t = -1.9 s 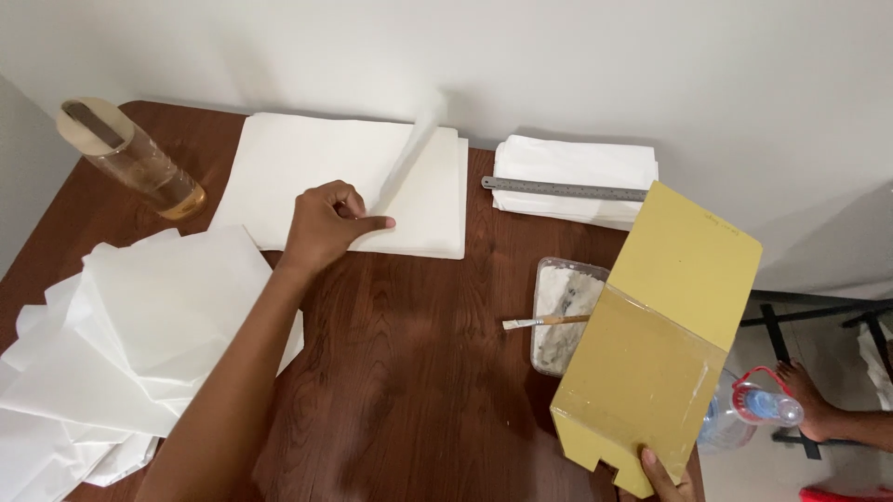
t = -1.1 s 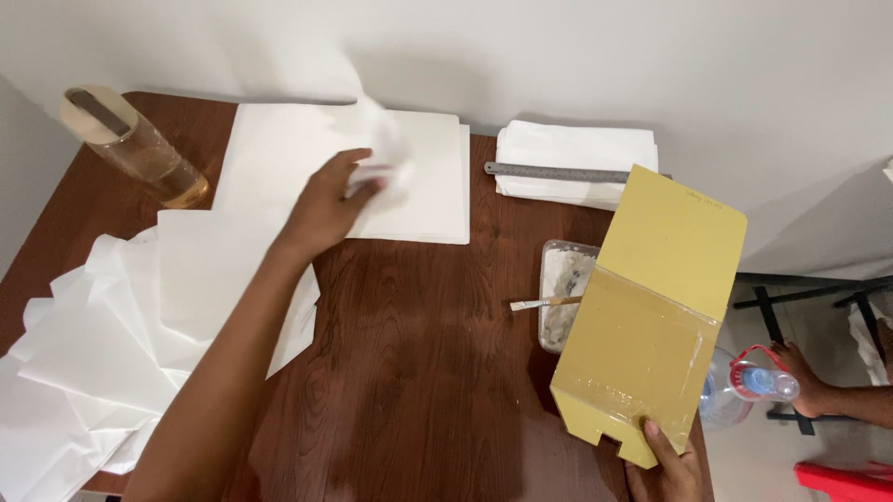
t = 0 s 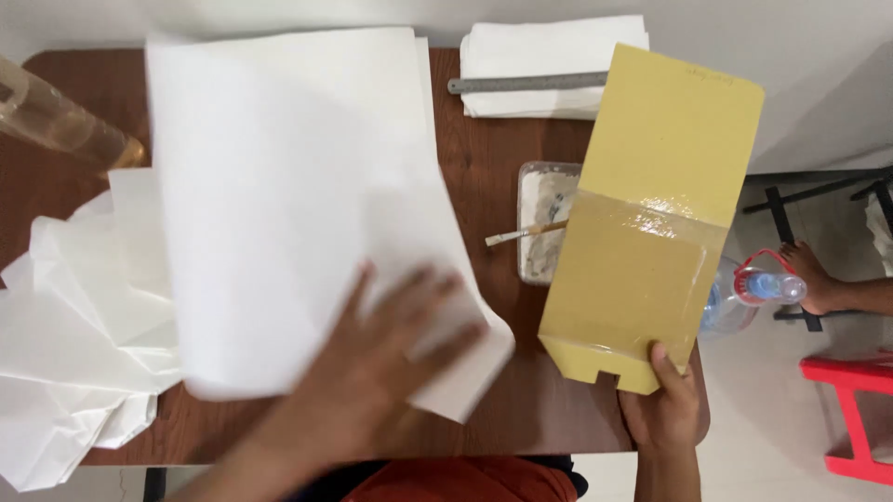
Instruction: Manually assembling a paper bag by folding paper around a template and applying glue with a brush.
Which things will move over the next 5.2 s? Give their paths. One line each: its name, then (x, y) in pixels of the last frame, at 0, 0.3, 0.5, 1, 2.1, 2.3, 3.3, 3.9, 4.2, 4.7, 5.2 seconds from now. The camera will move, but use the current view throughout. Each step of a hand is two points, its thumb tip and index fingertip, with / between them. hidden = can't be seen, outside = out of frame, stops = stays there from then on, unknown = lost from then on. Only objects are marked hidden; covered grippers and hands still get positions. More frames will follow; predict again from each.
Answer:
yellow cardboard template: (652, 223) (672, 237) (637, 247) (438, 285) (388, 290) (382, 293) (372, 265) stops
white paper sheet: (307, 237) (349, 353) (341, 353) (367, 356) (375, 368) (371, 360) stops
left hand: (411, 403)/(478, 327) (500, 466)/(483, 368) (430, 405)/(435, 349) (336, 400)/(356, 352) (296, 383)/(286, 340) (276, 376)/(279, 336) (276, 365)/(270, 325) stops
right hand: (656, 346)/(655, 301) (676, 363)/(671, 319) (670, 397)/(662, 344) (486, 398)/(498, 356) (441, 392)/(483, 321) (425, 422)/(437, 350) (430, 411)/(428, 368) stops

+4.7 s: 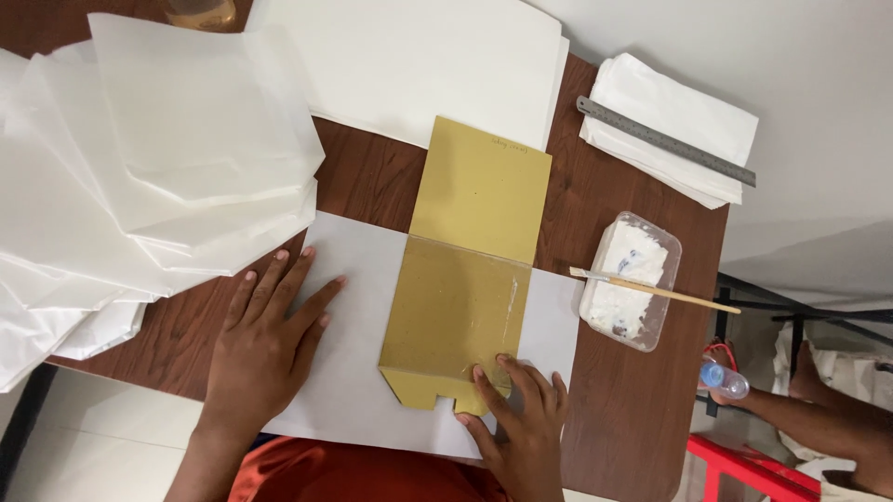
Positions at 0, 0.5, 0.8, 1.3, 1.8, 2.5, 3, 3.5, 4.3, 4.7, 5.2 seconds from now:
white paper sheet: (412, 342) (412, 342) (412, 342) (403, 342) (456, 350) (458, 352) (460, 353) (460, 353) (460, 353) (460, 353) (449, 357)
left hand: (320, 318)/(336, 279) (320, 318)/(335, 281) (222, 384)/(231, 415) (307, 448)/(301, 462) (445, 448)/(435, 458) (434, 390)/(463, 318) (437, 387)/(462, 316) (456, 302)/(467, 296) (459, 301)/(466, 288) (460, 312)/(453, 294) (440, 300)/(466, 289)
right hand: (461, 411)/(475, 375) (462, 413)/(475, 375) (471, 409)/(476, 375) (466, 409)/(473, 375) (464, 409)/(469, 374) (465, 411)/(465, 373) (463, 413)/(474, 382) (450, 432)/(448, 399) outside/(345, 440) (529, 423)/(566, 398) (458, 446)/(489, 387)

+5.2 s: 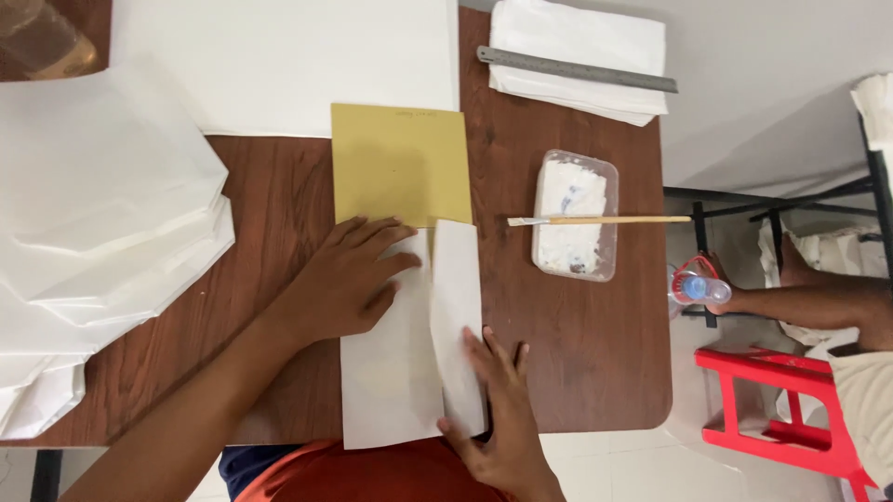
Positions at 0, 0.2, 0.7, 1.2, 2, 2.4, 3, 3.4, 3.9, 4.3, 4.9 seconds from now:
white paper sheet: (416, 335) (411, 333) (412, 331) (413, 332) (412, 333) (412, 333) (412, 333) (412, 333) (412, 333) (412, 333) (394, 339)
left hand: (391, 282)/(414, 264) (395, 279)/(415, 245) (402, 275)/(401, 257) (407, 275)/(415, 243) (429, 278)/(431, 234) (431, 274)/(437, 225) (433, 277)/(425, 216) (429, 277)/(427, 220) (428, 282)/(433, 229) (414, 264)/(434, 239) (382, 259)/(401, 227)
right hand: (442, 417)/(456, 353) (428, 425)/(431, 387) (456, 366)/(439, 336) (447, 359)/(442, 294) (441, 340)/(435, 273) (452, 496)/(427, 386) (456, 340)/(454, 279) (445, 301)/(440, 244) (450, 294)/(440, 245) (422, 428)/(414, 325) (433, 436)/(431, 422)

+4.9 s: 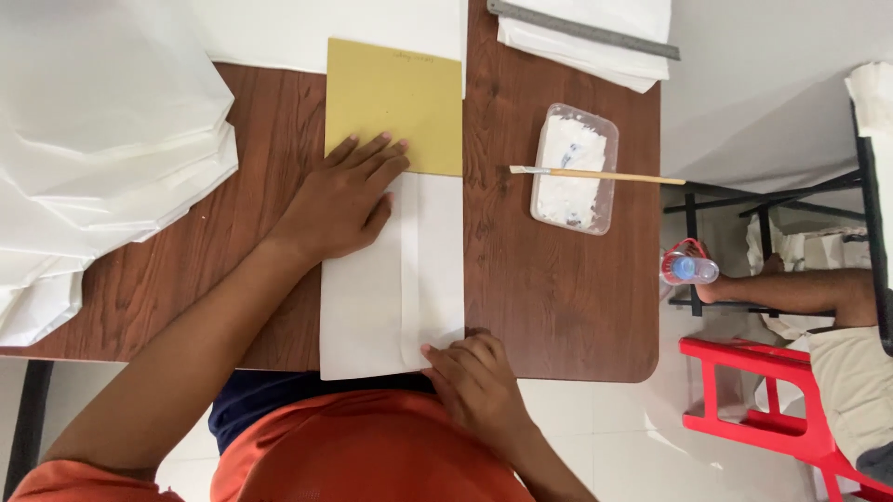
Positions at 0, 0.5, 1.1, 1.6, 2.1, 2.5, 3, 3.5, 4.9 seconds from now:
wooden-handled glue brush: (597, 174) (597, 174) (597, 174) (599, 178) (729, 193) (697, 224) (693, 224) (709, 208) (608, 173)
left hand: (385, 195)/(406, 163) (380, 196)/(399, 165) (382, 205)/(390, 186) (386, 218)/(400, 186) (389, 207)/(401, 171) (385, 202)/(396, 171) (386, 202)/(397, 172) (386, 203)/(397, 173) (387, 276)/(399, 168)
right hand: (427, 366)/(427, 350) (494, 359)/(513, 330) (512, 321)/(509, 329) (676, 176)/(632, 185) (788, 201)/(747, 201) (729, 233)/(694, 235) (731, 231)/(698, 237) (747, 207)/(711, 217) (695, 144)/(655, 168)

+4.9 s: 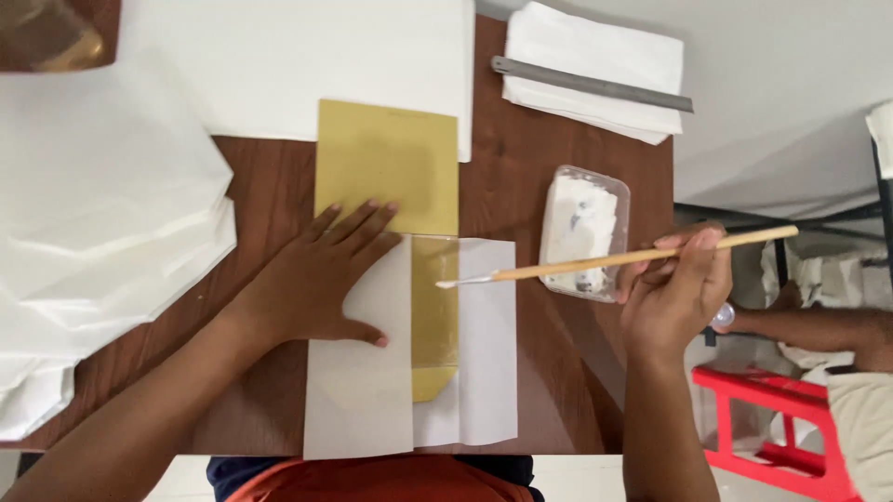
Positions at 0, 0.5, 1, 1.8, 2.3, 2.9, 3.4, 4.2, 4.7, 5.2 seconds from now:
wooden-handled glue brush: (617, 259) (461, 373) (533, 325) (515, 383) (520, 364) (504, 340) (534, 307) (524, 342) (523, 345) (533, 301)
left hand: (383, 346)/(396, 235) (385, 356)/(393, 234) (381, 365)/(395, 232) stops
right hand: (711, 237)/(667, 253) (547, 453)/(541, 413) (591, 313)/(573, 331) (590, 408)/(572, 395) (574, 361)/(559, 369) (547, 369)/(539, 354) (584, 287)/(564, 311) (571, 338)/(566, 349) (559, 337)/(551, 348) (574, 306)/(560, 302)

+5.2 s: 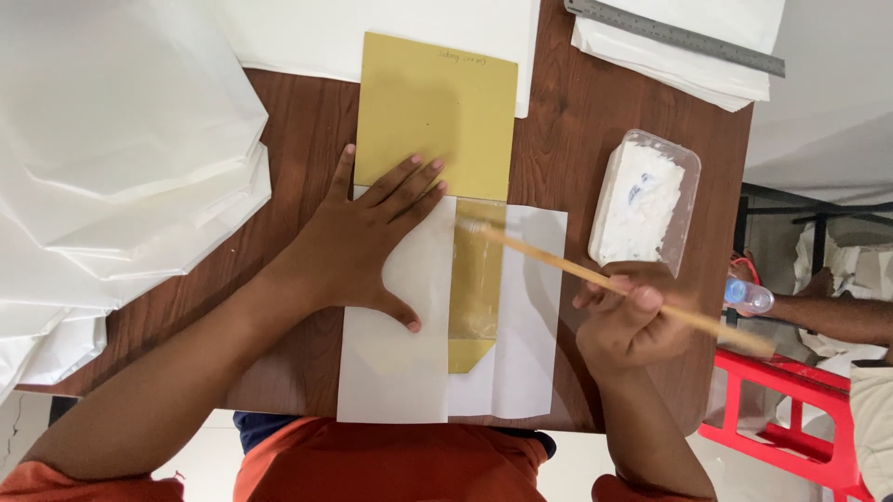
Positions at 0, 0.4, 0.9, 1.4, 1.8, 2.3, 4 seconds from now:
wooden-handled glue brush: (614, 284) (637, 298) (859, 232) (821, 250) (804, 243) (800, 251) (574, 413)
left hand: (419, 334)/(442, 186) (417, 333)/(444, 186) (398, 329)/(423, 202) (371, 323)/(402, 198) (369, 219)/(409, 190) (370, 218)/(404, 192) (415, 354)/(434, 206)
right hand: (651, 292)/(627, 284) (685, 297)/(652, 293) outside/(890, 239) (843, 240)/(807, 240) (820, 235)/(787, 235) (830, 243)/(785, 246) (606, 443)/(591, 422)

